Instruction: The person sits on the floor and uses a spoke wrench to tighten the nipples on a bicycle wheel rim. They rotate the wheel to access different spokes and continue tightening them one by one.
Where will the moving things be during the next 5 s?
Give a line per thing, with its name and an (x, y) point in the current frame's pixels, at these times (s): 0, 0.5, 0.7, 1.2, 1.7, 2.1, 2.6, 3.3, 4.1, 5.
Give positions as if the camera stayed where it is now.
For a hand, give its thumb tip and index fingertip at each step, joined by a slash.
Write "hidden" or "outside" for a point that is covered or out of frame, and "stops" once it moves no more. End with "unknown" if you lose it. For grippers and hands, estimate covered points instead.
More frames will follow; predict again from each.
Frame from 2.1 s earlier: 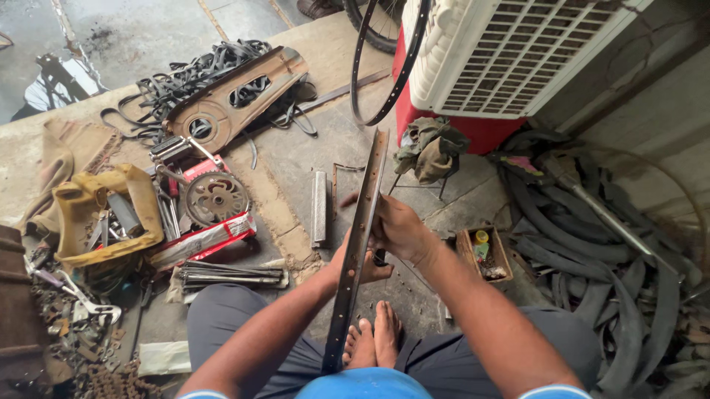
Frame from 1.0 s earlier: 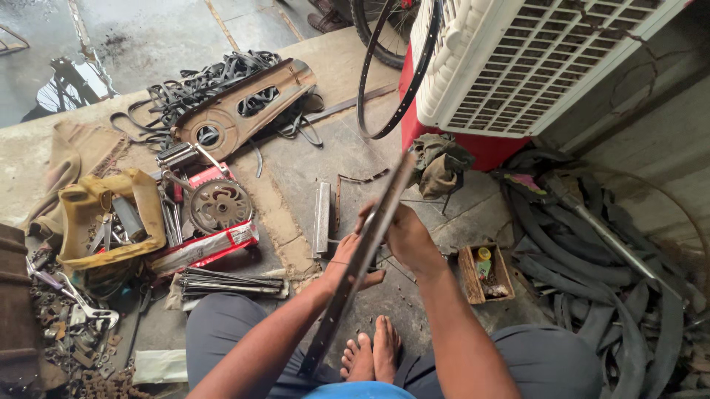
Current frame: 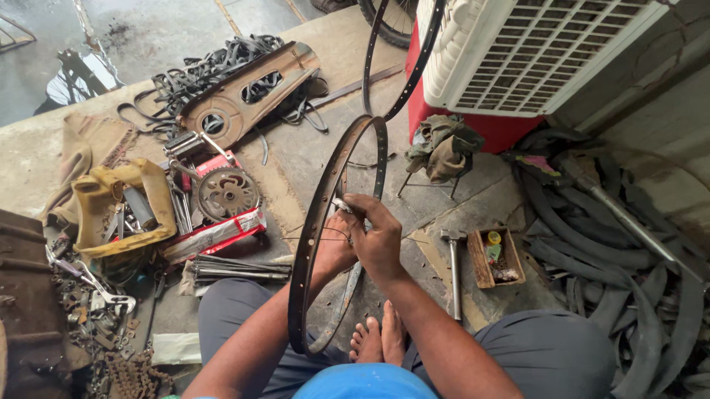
rusty bicycle wheel rim: (338, 235) (338, 239) (336, 240) (343, 244) (354, 244) (338, 234) (334, 235) (341, 235) (337, 243) (356, 236)
small round spoke wrench: (342, 205) (338, 212) (331, 214) (339, 211) (346, 208) (352, 206) (326, 230) hidden hidden hidden
left hand: (367, 235)/(365, 216) (365, 233)/(365, 218) (364, 241)/(363, 227) (384, 248)/(367, 232) (388, 246)/(381, 220) (373, 225)/(367, 202) (365, 230)/(366, 209) (371, 237)/(369, 218) (378, 240)/(376, 222) (404, 267)/(404, 249)
right hand: (343, 211)/(348, 199) (325, 218)/(342, 211) (323, 220)/(337, 211) (335, 211)/(329, 222) (352, 193)/(351, 196) (354, 210)/(356, 202) (327, 237)/(324, 216) (320, 225)/(334, 222) (327, 232)/(319, 221) (363, 207)/(348, 209)

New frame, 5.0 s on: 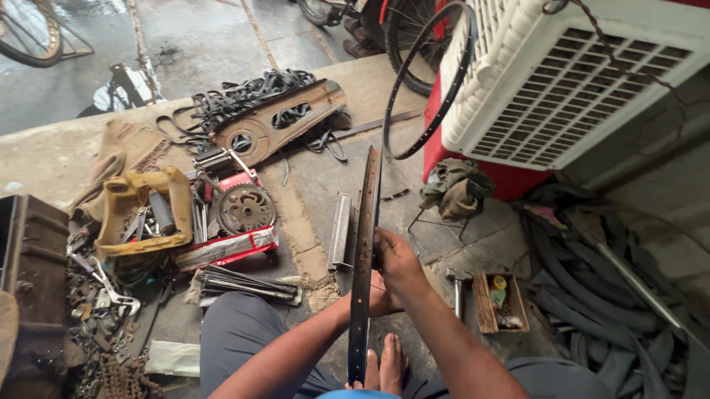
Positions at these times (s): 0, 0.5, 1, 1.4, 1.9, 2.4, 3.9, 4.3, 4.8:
rusty bicycle wheel rim: (365, 264) (390, 270) (385, 267) (388, 265) (378, 259) (378, 260) (372, 214) (370, 217) (341, 211)
small round spoke wrench: hidden hidden hidden hidden (454, 229) (416, 229) hidden hidden hidden
left hand: (408, 302)/(409, 283) (413, 298)/(406, 267) (349, 239)/(357, 239) (390, 255)/(394, 231) (376, 253)/(384, 233) (378, 247)/(380, 239) (358, 196)/(368, 192) (370, 199)/(363, 201) (401, 241)/(417, 231)
right hand: (376, 236)/(360, 236) (401, 245)/(404, 241) (402, 247)/(405, 241) (406, 245)/(411, 241) (460, 233)/(465, 229) (419, 221)/(420, 230) (367, 269)/(367, 262) (362, 285)/(363, 276) (400, 258)/(394, 244)

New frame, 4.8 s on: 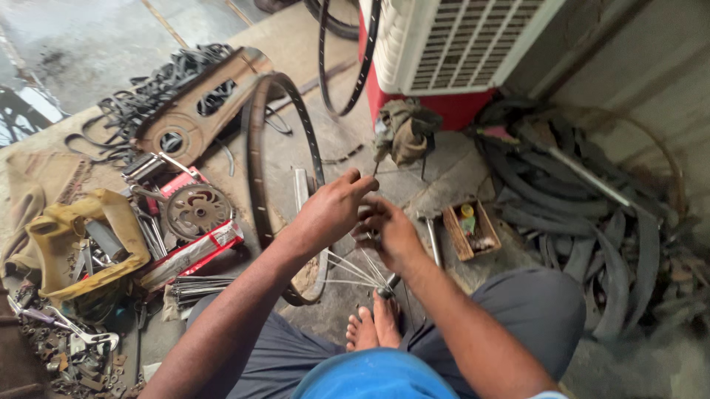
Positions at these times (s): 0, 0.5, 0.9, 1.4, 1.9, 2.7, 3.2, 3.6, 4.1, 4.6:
rusty bicycle wheel rim: (286, 188) (232, 228) (231, 223) (234, 226) (241, 225) (263, 220) stops
wheel hub with spokes: (390, 285) (390, 285) (424, 261) (419, 240) (451, 239) (665, 350) outside outside (614, 389) (614, 389)
left hand: (359, 201)/(373, 186) (143, 236)/(115, 222) (141, 243)/(114, 229) (143, 241)/(127, 230) (161, 245)/(128, 234) (316, 327)/(320, 309) (333, 341)/(338, 324) (330, 341)/(322, 333) (314, 360)/(306, 356) (327, 361)/(321, 359)
right hand: (367, 215)/(357, 204) (431, 189)/(424, 180) (406, 240)/(405, 231) (414, 252)/(421, 223) (457, 253)/(459, 236) (634, 325)/(645, 332) (624, 377)/(628, 377) (614, 397)/outside outside (548, 274)/(554, 263)

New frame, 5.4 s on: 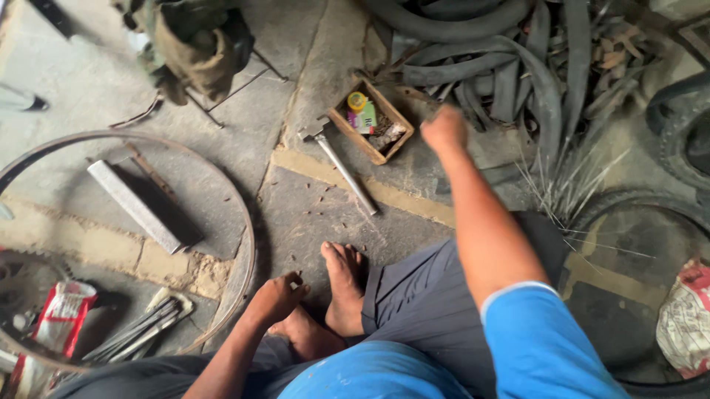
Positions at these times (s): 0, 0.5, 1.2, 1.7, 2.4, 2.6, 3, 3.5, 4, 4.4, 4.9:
metal-handled hammer: (342, 168) (328, 155) (349, 151) (354, 156) stops
left hand: (311, 284)/(302, 278) (311, 274)/(301, 269) (305, 267)/(291, 265) (301, 252)/(299, 256) (307, 253)/(309, 260) (306, 256)/(309, 257) (310, 237)/(302, 232) (307, 217)/(302, 218) (295, 209)/(290, 206) (265, 195)/(284, 204) (115, 194)/(122, 183)
right hand: (420, 115)/(431, 110) (308, 190)/(317, 173) (349, 180)/(361, 166) (359, 235)/(361, 214) (340, 167)/(340, 160) (341, 160)/(328, 153) (335, 157)/(334, 149) (284, 220)/(283, 216) (286, 219)/(286, 212) (255, 216)/(251, 205) (269, 137)/(277, 132)

